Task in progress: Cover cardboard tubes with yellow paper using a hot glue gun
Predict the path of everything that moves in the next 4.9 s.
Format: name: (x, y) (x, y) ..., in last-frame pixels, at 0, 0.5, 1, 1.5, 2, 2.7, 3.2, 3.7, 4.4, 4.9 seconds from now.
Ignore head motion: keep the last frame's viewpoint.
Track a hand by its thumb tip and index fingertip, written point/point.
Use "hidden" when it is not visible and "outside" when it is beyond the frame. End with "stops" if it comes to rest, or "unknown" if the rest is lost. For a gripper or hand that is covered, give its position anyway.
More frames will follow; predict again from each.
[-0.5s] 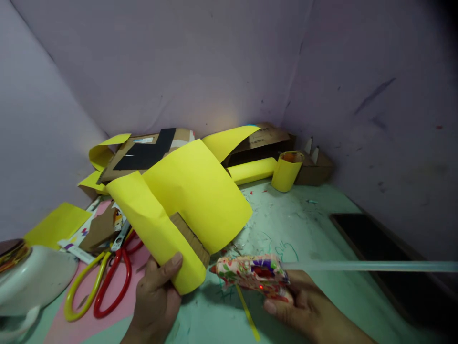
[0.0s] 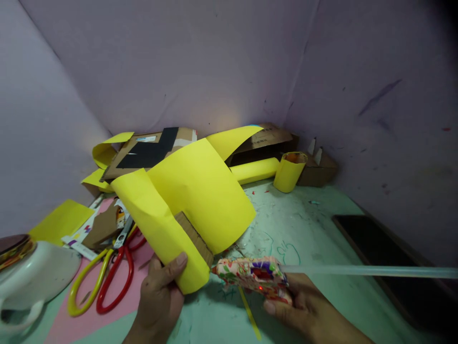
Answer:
cardboard tube wrapped in yellow paper sheet: (177, 215) (177, 216) (177, 215) (176, 213) (182, 216) (189, 219) (194, 220) (197, 220) (193, 219) (191, 218)
floral patterned hot glue gun: (254, 274) (254, 275) (254, 276) (254, 276) (254, 275) (253, 268) (249, 257) (243, 246) (248, 255) (248, 262)
left hand: (185, 249)/(173, 228) (190, 251)/(175, 228) (189, 253)/(175, 229) (186, 251)/(173, 229) (192, 254)/(178, 231) (205, 264)/(185, 234) (207, 267)/(189, 234) (209, 270)/(191, 235) (204, 268)/(183, 235) (205, 266)/(184, 235)
right hand: (260, 302)/(242, 281) (257, 306)/(239, 282) (259, 306)/(241, 286) (259, 305)/(245, 293) (259, 304)/(245, 296) (256, 294)/(245, 289) (251, 288)/(231, 260) (246, 275)/(230, 255) (253, 287)/(235, 269) (251, 291)/(245, 290)

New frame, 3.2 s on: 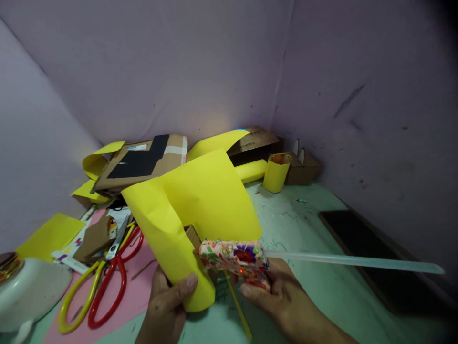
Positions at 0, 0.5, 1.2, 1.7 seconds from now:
floral patterned hot glue gun: (236, 259) (230, 249) (235, 257) (235, 264)
right hand: (237, 289)/(219, 263) (232, 276)/(217, 258) (238, 287)/(222, 271) (237, 291)/(231, 291)

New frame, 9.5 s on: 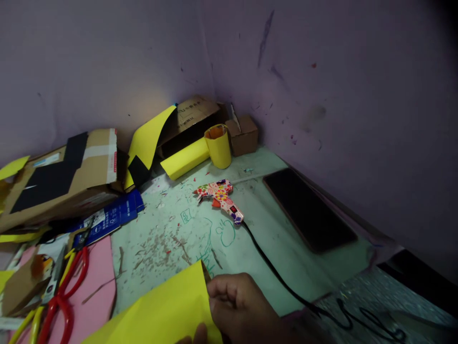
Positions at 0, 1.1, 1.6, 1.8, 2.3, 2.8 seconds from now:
cardboard tube wrapped in yellow paper sheet: (163, 312) (156, 300) outside outside outside outside
right hand: (211, 304)/(205, 319) (197, 268)/(195, 285) (189, 274)/(189, 313) unknown

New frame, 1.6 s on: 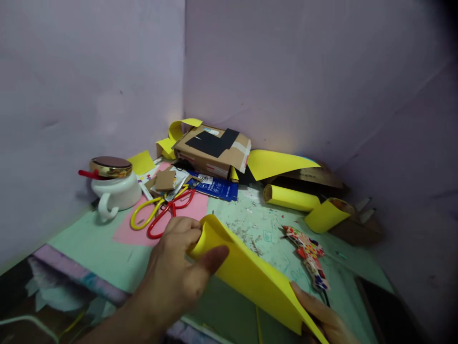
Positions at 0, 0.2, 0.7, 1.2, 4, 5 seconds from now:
cardboard tube wrapped in yellow paper sheet: (249, 274) (242, 284) (246, 293) (231, 292) (275, 226) (272, 221)
left hand: (224, 244)/(212, 253) (209, 242)/(207, 265) (219, 276)/(225, 235) (254, 324)/(267, 243) (288, 244)/(264, 210) unknown

